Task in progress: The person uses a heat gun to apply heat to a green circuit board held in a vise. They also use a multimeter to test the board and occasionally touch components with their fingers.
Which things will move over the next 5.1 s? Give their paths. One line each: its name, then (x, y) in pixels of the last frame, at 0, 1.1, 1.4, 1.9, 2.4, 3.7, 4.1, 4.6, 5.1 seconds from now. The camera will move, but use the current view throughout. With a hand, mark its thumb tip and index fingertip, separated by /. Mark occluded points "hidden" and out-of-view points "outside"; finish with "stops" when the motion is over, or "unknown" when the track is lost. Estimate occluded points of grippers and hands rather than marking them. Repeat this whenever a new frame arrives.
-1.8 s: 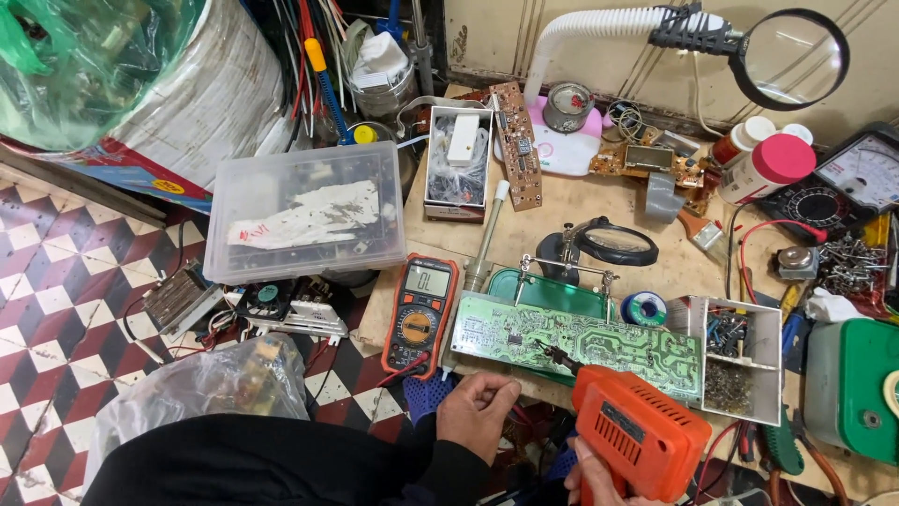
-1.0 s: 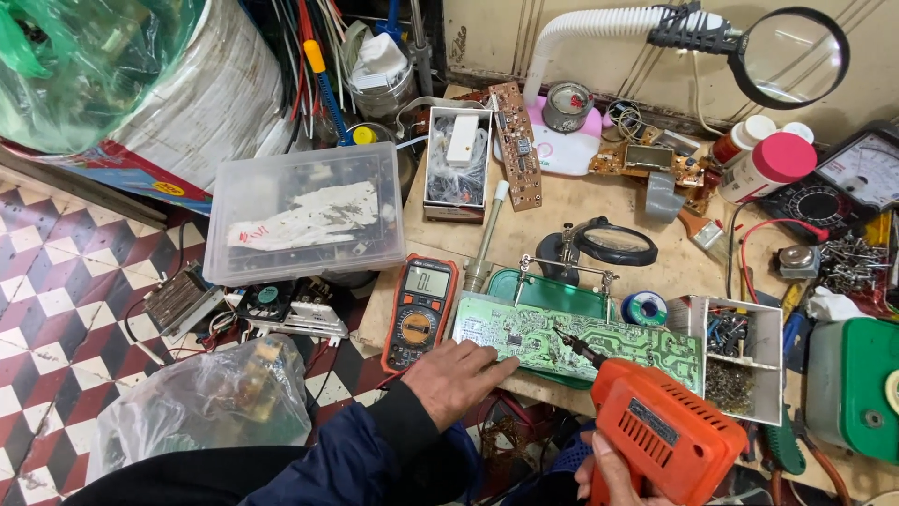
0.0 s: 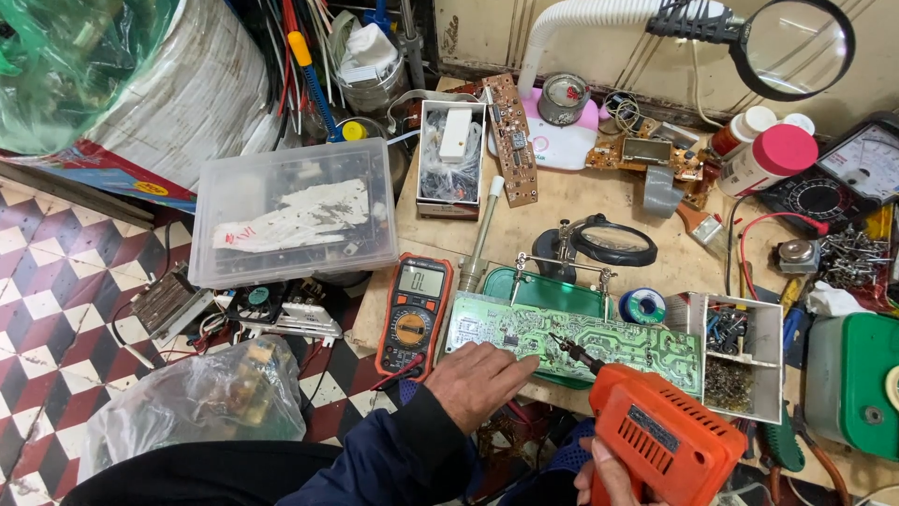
orange soldering gun: (662, 430) (659, 433) (648, 434) (633, 434) (636, 434) (619, 424) (624, 424) (631, 424) (619, 424)
left hand: (523, 376)/(533, 360) (514, 376)/(517, 359) (516, 374)/(515, 361) (525, 392)/(529, 381) (522, 391)/(529, 384) (525, 386)/(527, 384) (526, 385)/(524, 384) (524, 383)/(524, 385) (525, 383)/(516, 389)
right hand: (593, 438)/(633, 397) (590, 440)/(620, 408) (583, 442)/(610, 407) (576, 445)/(608, 403) (572, 448)/(609, 399) (570, 436)/(571, 444) (588, 435)/(588, 442) (589, 436)/(589, 441) (561, 437)/(601, 393)

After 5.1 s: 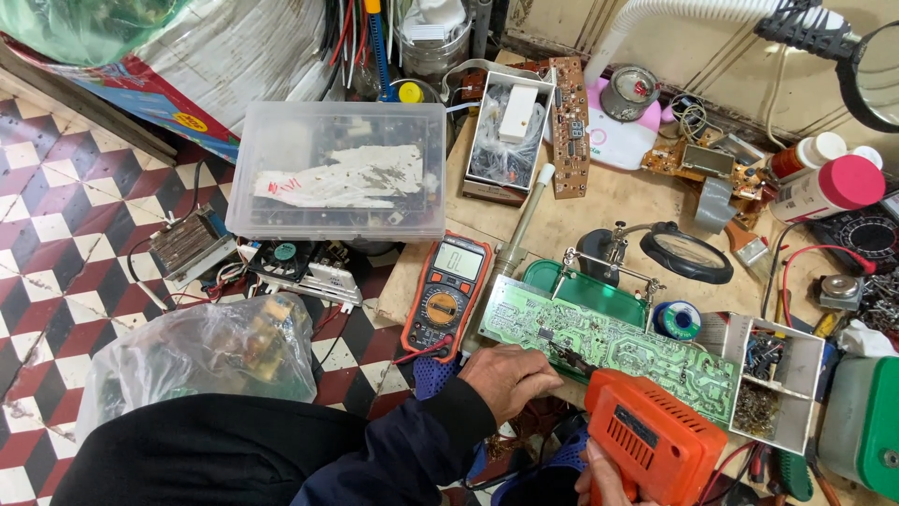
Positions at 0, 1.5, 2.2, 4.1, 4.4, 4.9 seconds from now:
orange soldering gun: (649, 434) (652, 432) (659, 434) (850, 476) (719, 445) (669, 428)
left hand: (554, 379)/(543, 383) (554, 374)/(548, 381) (555, 376)/(551, 381) (556, 384)/(550, 384) (554, 391)/(553, 386) (553, 426)/(553, 411)
right hand: (587, 439)/(632, 400) (594, 437)/(590, 445) (600, 435)/(611, 429) (745, 456)/(702, 461) (651, 444)/(693, 404) (611, 437)/(597, 437)

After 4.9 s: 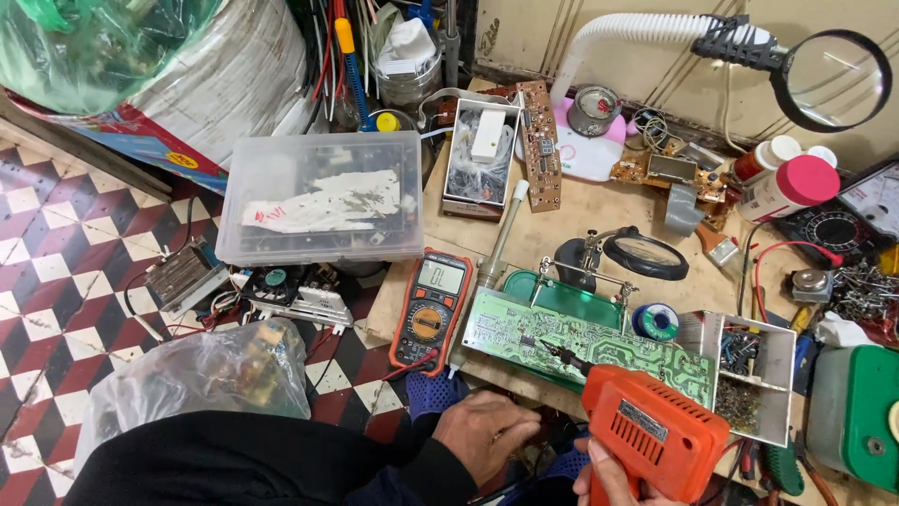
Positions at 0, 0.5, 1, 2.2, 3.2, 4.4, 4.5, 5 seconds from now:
left hand: (536, 433)/(538, 419) (484, 358)/(485, 362) (517, 367)/(515, 366) (523, 380)/(520, 385) (522, 435)/(510, 437) (540, 397)/(548, 385) (541, 392)/(548, 383) (511, 366)/(519, 366)

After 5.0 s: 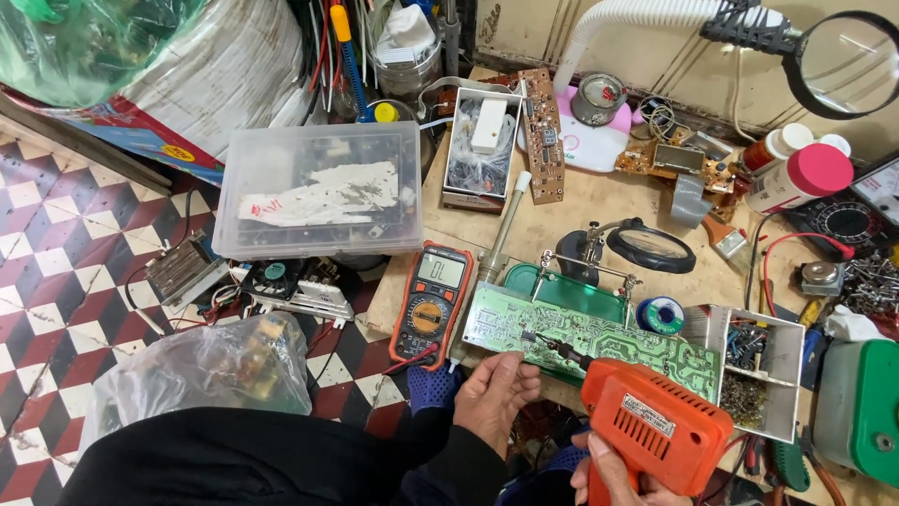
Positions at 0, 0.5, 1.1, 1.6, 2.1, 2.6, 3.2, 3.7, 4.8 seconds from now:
orange soldering gun: (652, 422) (651, 423) (648, 425) (639, 427) (631, 424) stops
left hand: (511, 360)/(520, 359) (526, 361)/(532, 368) (523, 364)/(539, 378) (521, 364)/(532, 375) (522, 365)/(533, 379) stops
right hand: (593, 431)/(579, 437) (593, 433)/(578, 440) (591, 437)/(579, 440) (587, 439)/(572, 446) (580, 439)/(569, 444) stops

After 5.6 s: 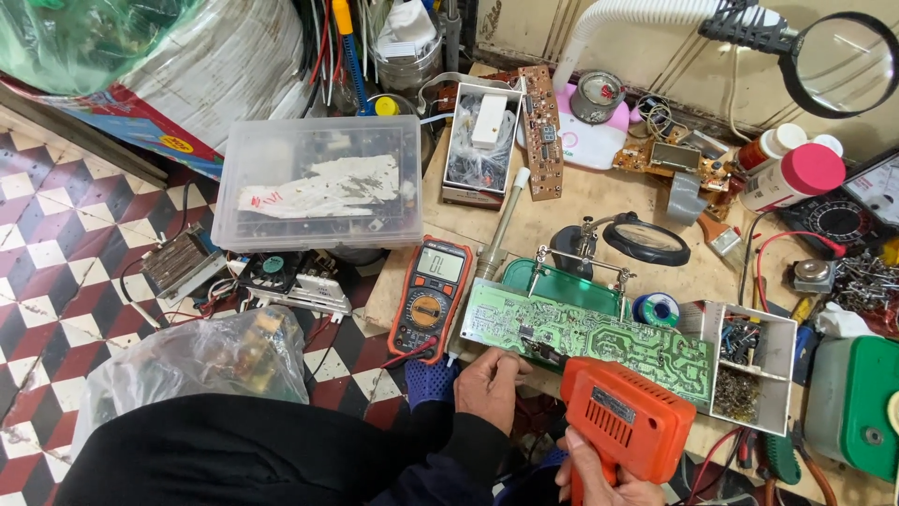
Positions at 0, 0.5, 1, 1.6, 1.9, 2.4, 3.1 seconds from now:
orange soldering gun: (624, 415) (622, 411) (633, 416) (643, 421) (646, 423) (651, 425) (663, 428)
left hand: (510, 362)/(527, 375) (510, 363)/(526, 376) (512, 365)/(533, 371) (499, 364)/(522, 366) (495, 364)/(516, 363) (492, 352)/(522, 356) (481, 420)/(486, 399)
right hand: (572, 430)/(579, 419) (571, 425)/(577, 417) (580, 427)/(572, 430) (588, 430)/(577, 432) (591, 434)/(585, 426) (595, 435)/(596, 424) (603, 433)/(590, 437)

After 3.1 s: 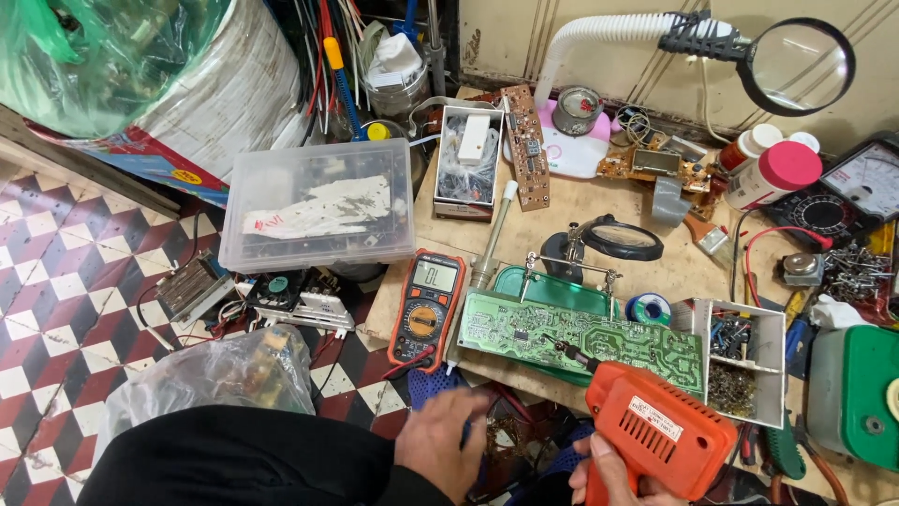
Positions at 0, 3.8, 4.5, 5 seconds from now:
left hand: (481, 426)/(486, 405) (506, 366)/(502, 327) (512, 350)/(495, 314) (517, 340)/(497, 309)
right hand: (598, 432)/(586, 437) (595, 437)/(619, 401) (594, 437)/(604, 420) (597, 438)/(607, 420)

